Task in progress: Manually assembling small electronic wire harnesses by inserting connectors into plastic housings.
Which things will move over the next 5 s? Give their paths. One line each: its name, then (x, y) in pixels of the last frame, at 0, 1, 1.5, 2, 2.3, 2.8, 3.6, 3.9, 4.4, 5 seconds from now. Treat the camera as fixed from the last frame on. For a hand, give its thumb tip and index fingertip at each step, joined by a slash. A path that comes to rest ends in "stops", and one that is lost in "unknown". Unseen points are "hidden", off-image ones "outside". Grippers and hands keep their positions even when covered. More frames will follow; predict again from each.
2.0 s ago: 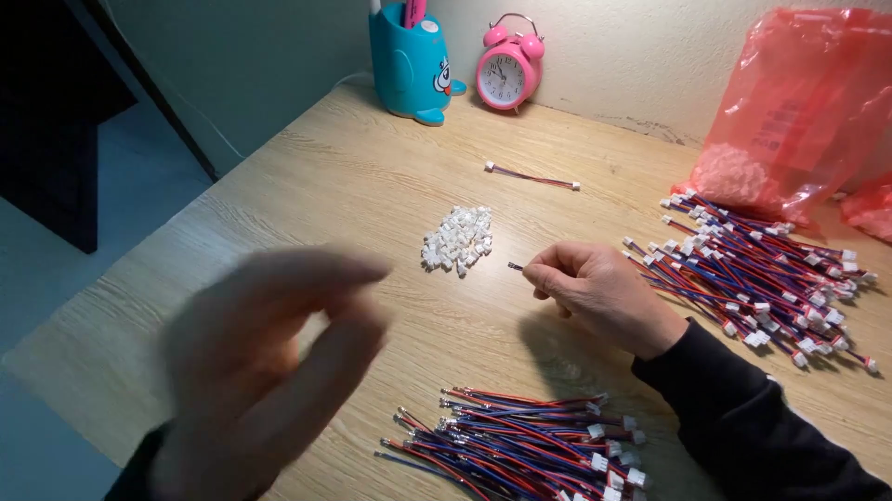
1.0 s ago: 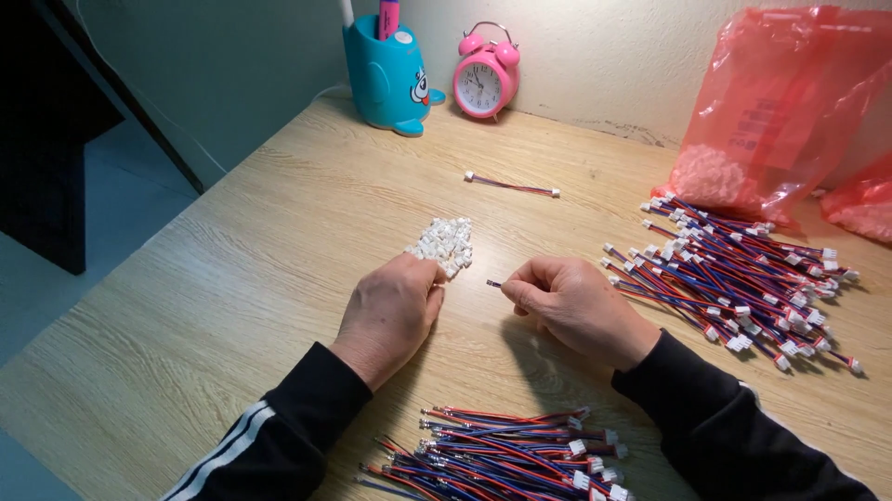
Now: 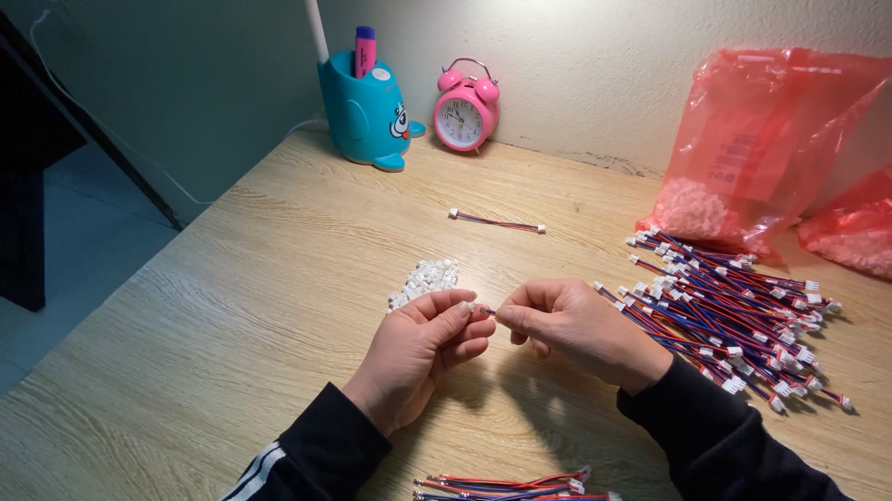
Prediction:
left hand: (473, 308)/(473, 298) (474, 314)/(477, 302) (481, 317)/(482, 308) (484, 317)/(486, 309) stops
right hand: (499, 312)/(503, 332) (498, 314)/(507, 332) (502, 320)/(518, 343) (505, 322)/(521, 344) (504, 322)/(518, 341) (508, 321)/(522, 341) (505, 321)/(521, 341) stops

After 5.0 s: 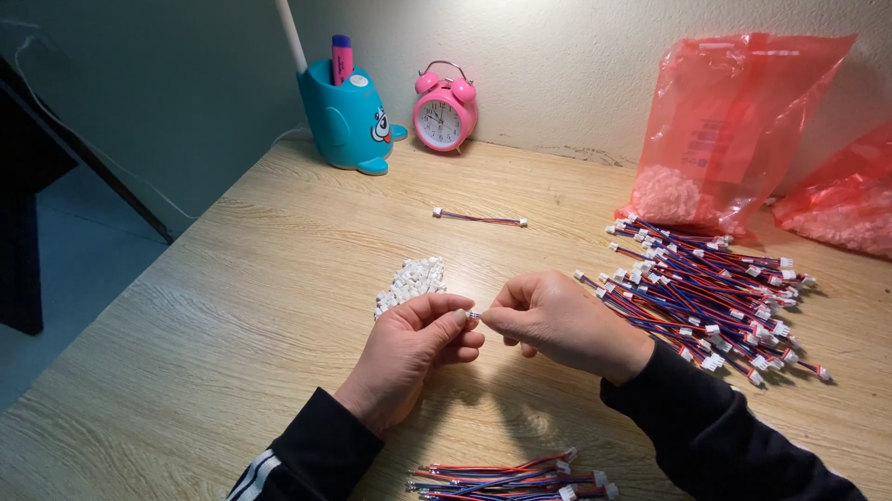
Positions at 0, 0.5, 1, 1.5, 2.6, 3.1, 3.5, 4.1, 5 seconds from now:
red and blue wire harness: (477, 316) (477, 315) (475, 315) (473, 312) (471, 309) (482, 312) (522, 324) (528, 324) (531, 326)
right hand: (482, 317)/(498, 333) (485, 318)/(499, 337) (485, 313)/(496, 336) (482, 314)/(490, 332) (480, 311)/(485, 325) (496, 314)/(498, 334) (574, 328)/(565, 346) (595, 334)/(580, 336) (598, 335)/(587, 332)

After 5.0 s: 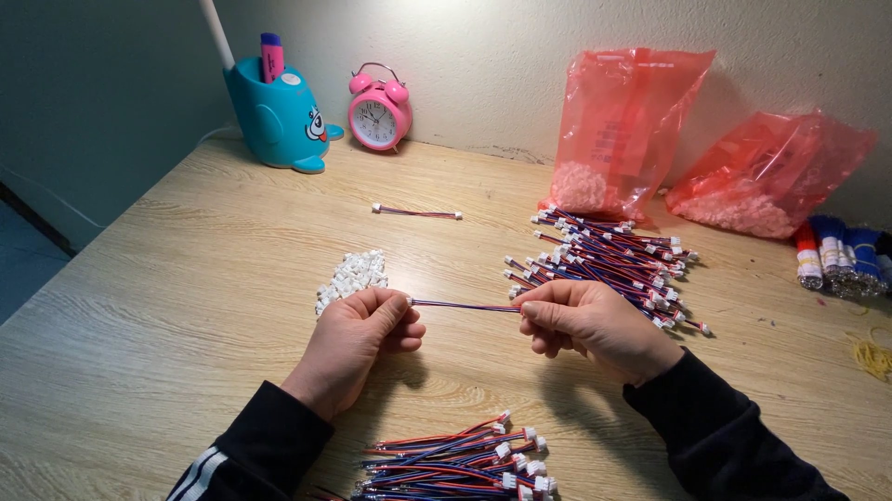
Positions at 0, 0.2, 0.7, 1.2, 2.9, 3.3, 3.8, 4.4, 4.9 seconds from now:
red and blue wire harness: (467, 306) (468, 308) (456, 323) stops
small white connector housing: (410, 301) (412, 300) (410, 323) stops
red and blue wire harness: (417, 213) (417, 213) (417, 213) (417, 213) (428, 202) (398, 204) (368, 259) (422, 290) (418, 290)
left hand: (404, 295)/(411, 305) (406, 296)/(412, 304) (361, 419)/(371, 397) (323, 377)/(333, 362) unknown
right hand: (525, 309)/(517, 309) (522, 312)/(515, 310) (520, 308)/(510, 309) (519, 311)/(508, 310) (455, 217)/(466, 222) (450, 251)/(450, 271) (430, 272)/(421, 293) (433, 269)/(427, 283) (439, 266)/(432, 270)

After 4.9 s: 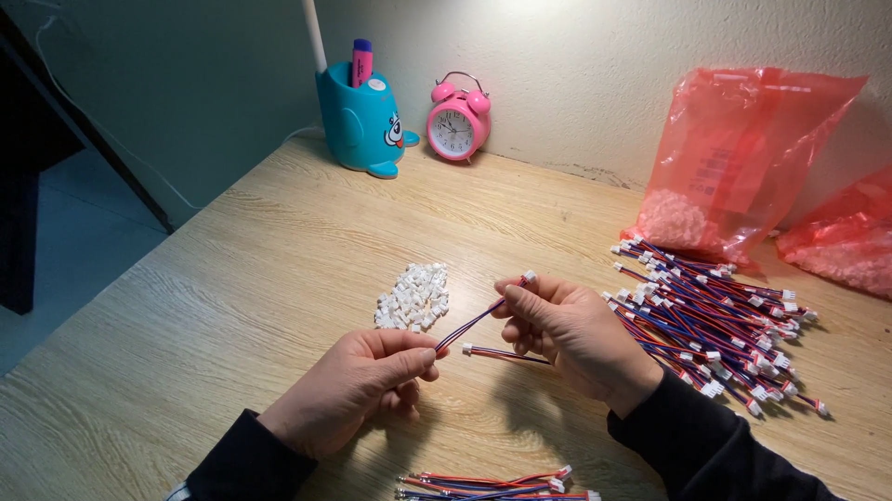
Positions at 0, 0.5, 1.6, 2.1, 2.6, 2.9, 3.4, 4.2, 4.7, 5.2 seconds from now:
left hand: (436, 356)/(445, 358) (434, 356)/(443, 361) (421, 329)/(423, 342) (426, 329)/(425, 346) (424, 328)/(424, 343) (422, 329)/(423, 345) (422, 331)/(422, 346) (424, 332)/(422, 348) (426, 330)/(427, 340) (429, 332)/(430, 344)
right hand: (506, 292)/(498, 295) (520, 277)/(499, 286) (529, 284)/(516, 296) (531, 289)/(521, 302) (532, 285)/(522, 295) (532, 282)/(519, 294) (533, 278)/(518, 290) (536, 275)/(514, 282) (524, 293)/(504, 286) (517, 293)/(503, 294)

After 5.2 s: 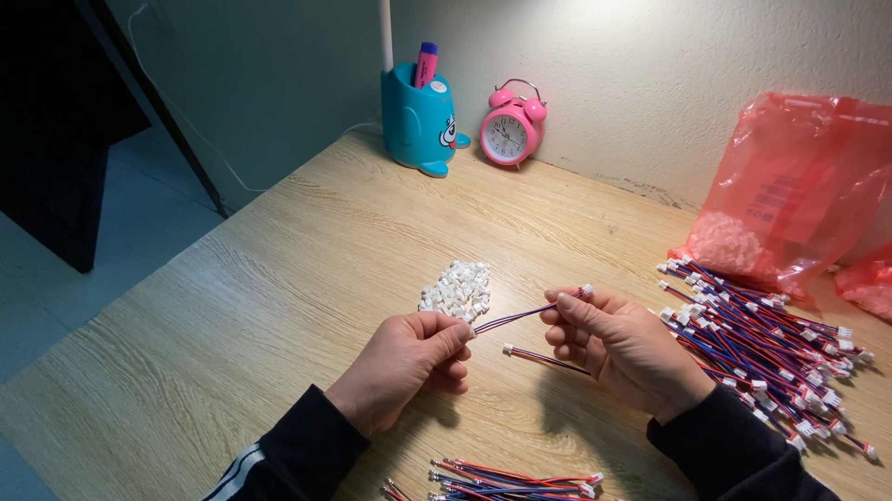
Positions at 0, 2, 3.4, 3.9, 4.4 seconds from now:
red and blue wire harness: (530, 312) (553, 292) (537, 309) stops
left hand: (471, 328)/(470, 340) (505, 481)/(528, 450) (493, 328)/(500, 337) (488, 333)/(491, 341) (488, 337)/(490, 345)
right hand: (560, 301)/(545, 300) (576, 279)/(559, 285) (585, 277)/(566, 283) stops

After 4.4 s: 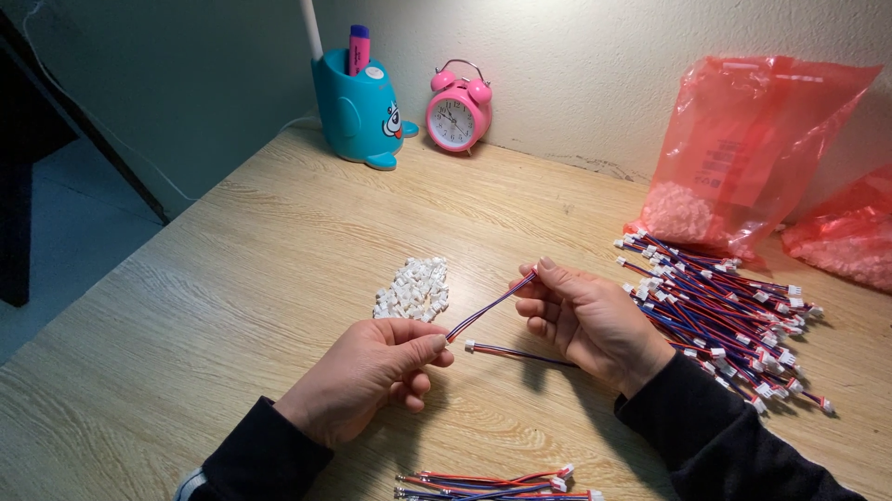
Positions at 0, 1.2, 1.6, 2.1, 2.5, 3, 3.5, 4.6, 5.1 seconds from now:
red and blue wire harness: (491, 306) (489, 306) (488, 307) (491, 305) (494, 306) (512, 255) (533, 249) (508, 224) (515, 222)
left hand: (446, 337)/(450, 345) (444, 335)/(446, 346) (444, 337)/(443, 348) (445, 337)/(445, 348) (448, 335)/(446, 347) (444, 332)/(444, 326) (444, 338)/(446, 329) stops
right hand: (543, 264)/(523, 272) (544, 266)/(525, 273) (542, 267)/(524, 275) (544, 268)/(524, 276) (551, 268)/(532, 275) (558, 218)/(543, 228) (521, 192)/(514, 203) (533, 176)/(532, 189) (562, 204)/(558, 209)

